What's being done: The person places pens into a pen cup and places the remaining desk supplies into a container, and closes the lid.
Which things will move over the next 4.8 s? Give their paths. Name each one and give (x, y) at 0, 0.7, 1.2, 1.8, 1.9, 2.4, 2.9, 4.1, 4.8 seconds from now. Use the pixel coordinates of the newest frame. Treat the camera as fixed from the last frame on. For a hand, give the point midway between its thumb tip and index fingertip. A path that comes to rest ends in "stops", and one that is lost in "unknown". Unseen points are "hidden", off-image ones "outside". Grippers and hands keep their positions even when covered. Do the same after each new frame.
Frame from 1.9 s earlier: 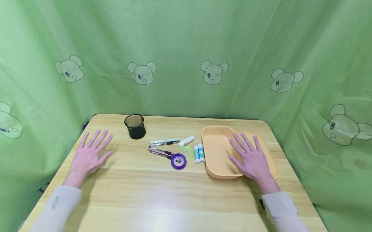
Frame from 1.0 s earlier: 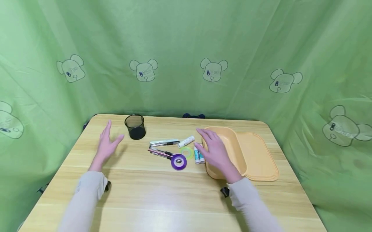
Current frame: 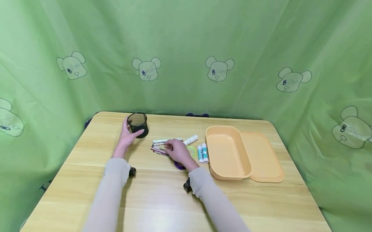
black mesh pen cup: (138, 125) (138, 123) (139, 124) (139, 125) (139, 126) (140, 128) (141, 132) stops
black-capped gel pen: (162, 150) (163, 148) (163, 148) (164, 140) (164, 138) (170, 131) (175, 128) (184, 125) (183, 125)
left hand: (145, 122) (147, 122) (148, 123) (148, 124) (148, 124) (149, 127) (151, 130) stops
right hand: (174, 146) (175, 148) (175, 148) (175, 142) (176, 140) (179, 131) (185, 124) (189, 125) (189, 124)

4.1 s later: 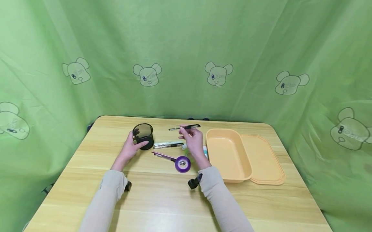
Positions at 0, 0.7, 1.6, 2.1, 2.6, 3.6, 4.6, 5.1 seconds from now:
black-capped gel pen: (184, 128) (184, 128) (167, 124) (161, 127) (156, 133) (153, 135) stops
right hand: (189, 128) (190, 127) (172, 124) (167, 126) (163, 130) stops

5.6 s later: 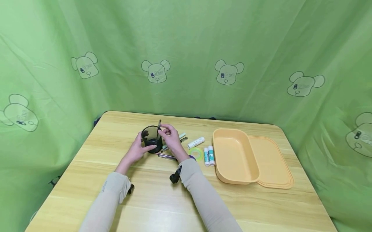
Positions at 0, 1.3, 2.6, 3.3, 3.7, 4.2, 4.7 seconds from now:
black-capped gel pen: (173, 158) (173, 158) (171, 157) (172, 154) (174, 149) (176, 145) (177, 142)
right hand: (169, 128) (178, 144) (178, 156) (178, 150) (180, 145) (182, 139) (184, 135)

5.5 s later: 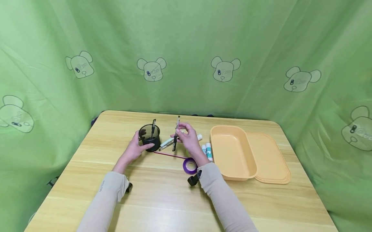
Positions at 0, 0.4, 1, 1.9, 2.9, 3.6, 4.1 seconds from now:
black-capped gel pen: (176, 134) (176, 134) (175, 133) (176, 136) (180, 127) stops

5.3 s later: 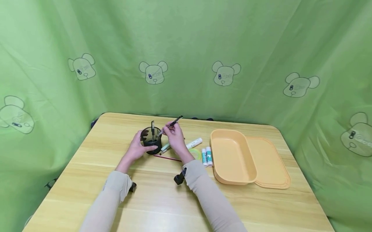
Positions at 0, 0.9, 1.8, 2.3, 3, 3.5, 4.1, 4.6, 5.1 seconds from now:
black-capped gel pen: (168, 127) (160, 133) stops
right hand: (174, 126) (169, 127) (168, 130) (167, 131) (172, 131) (176, 139) (176, 153) (176, 159) (177, 157)

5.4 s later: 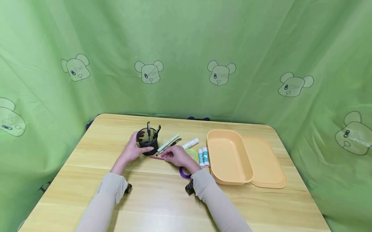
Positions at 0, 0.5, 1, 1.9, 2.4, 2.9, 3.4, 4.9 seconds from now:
pink pencil: (166, 159) (166, 158) (166, 154) (171, 142) (173, 140) (173, 137) stops
right hand: (172, 157) (172, 156) (172, 154) (177, 138) (180, 133) (182, 130) stops

